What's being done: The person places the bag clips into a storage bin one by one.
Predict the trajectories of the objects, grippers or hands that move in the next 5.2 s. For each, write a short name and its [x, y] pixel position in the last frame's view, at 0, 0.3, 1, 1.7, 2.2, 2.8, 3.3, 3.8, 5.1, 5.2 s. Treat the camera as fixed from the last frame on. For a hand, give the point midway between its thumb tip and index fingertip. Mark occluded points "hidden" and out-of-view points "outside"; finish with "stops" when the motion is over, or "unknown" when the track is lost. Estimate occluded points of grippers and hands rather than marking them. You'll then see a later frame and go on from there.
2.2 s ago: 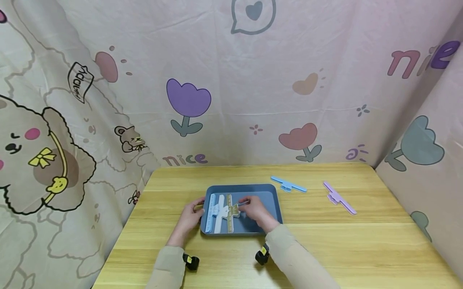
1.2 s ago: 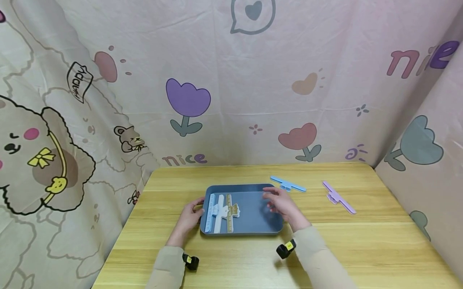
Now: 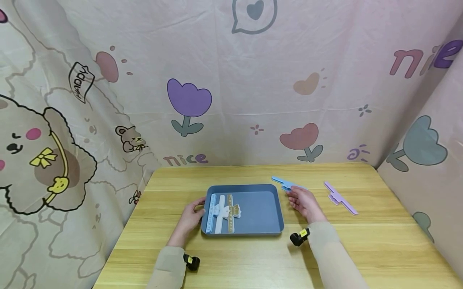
plain blue bag clip: [287, 185] [287, 185] [293, 187] [293, 187] [294, 187] [297, 188] [297, 189] [299, 189] [280, 183] [277, 185]
right hand: [288, 189] [287, 187] [294, 189] [294, 191] [295, 190] [298, 191] [299, 191] [304, 190] [286, 182] [282, 183]

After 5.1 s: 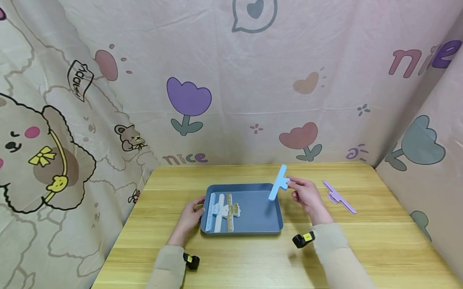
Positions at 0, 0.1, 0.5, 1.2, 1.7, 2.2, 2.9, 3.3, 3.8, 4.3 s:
plain blue bag clip: [279, 182] [276, 184] [263, 192] [249, 202] [247, 205] [246, 206] [246, 208] stops
right hand: [285, 181] [282, 182] [267, 188] [250, 197] [248, 199] [246, 200] [247, 203] [245, 206] [246, 207] [258, 199]

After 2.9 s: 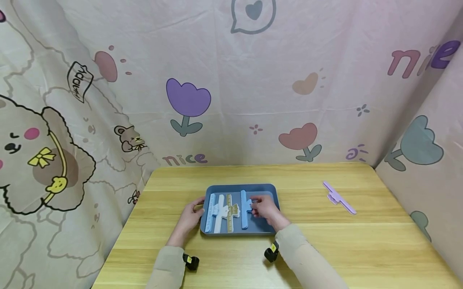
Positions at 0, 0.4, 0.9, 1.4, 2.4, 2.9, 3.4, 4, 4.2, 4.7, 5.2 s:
purple bag clip: [337, 197] [337, 197] [337, 197] [337, 197] [337, 197] [337, 197] [336, 195] [335, 196] [328, 198] stops
right hand: [246, 204] [245, 206] [246, 208] [258, 199] [321, 194] [335, 198] [335, 199] [335, 200] [330, 200] [328, 200] [327, 203]

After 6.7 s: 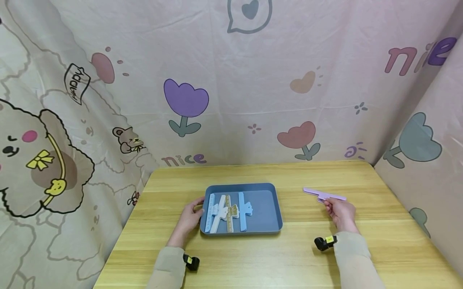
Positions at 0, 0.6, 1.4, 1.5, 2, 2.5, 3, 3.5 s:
purple bag clip: [323, 195] [318, 191] [294, 186] [291, 188] [272, 196] [262, 204] [258, 208] hidden
right hand: [324, 201] [322, 193] [301, 187] [297, 188] [277, 194] [266, 200] [260, 203] unknown

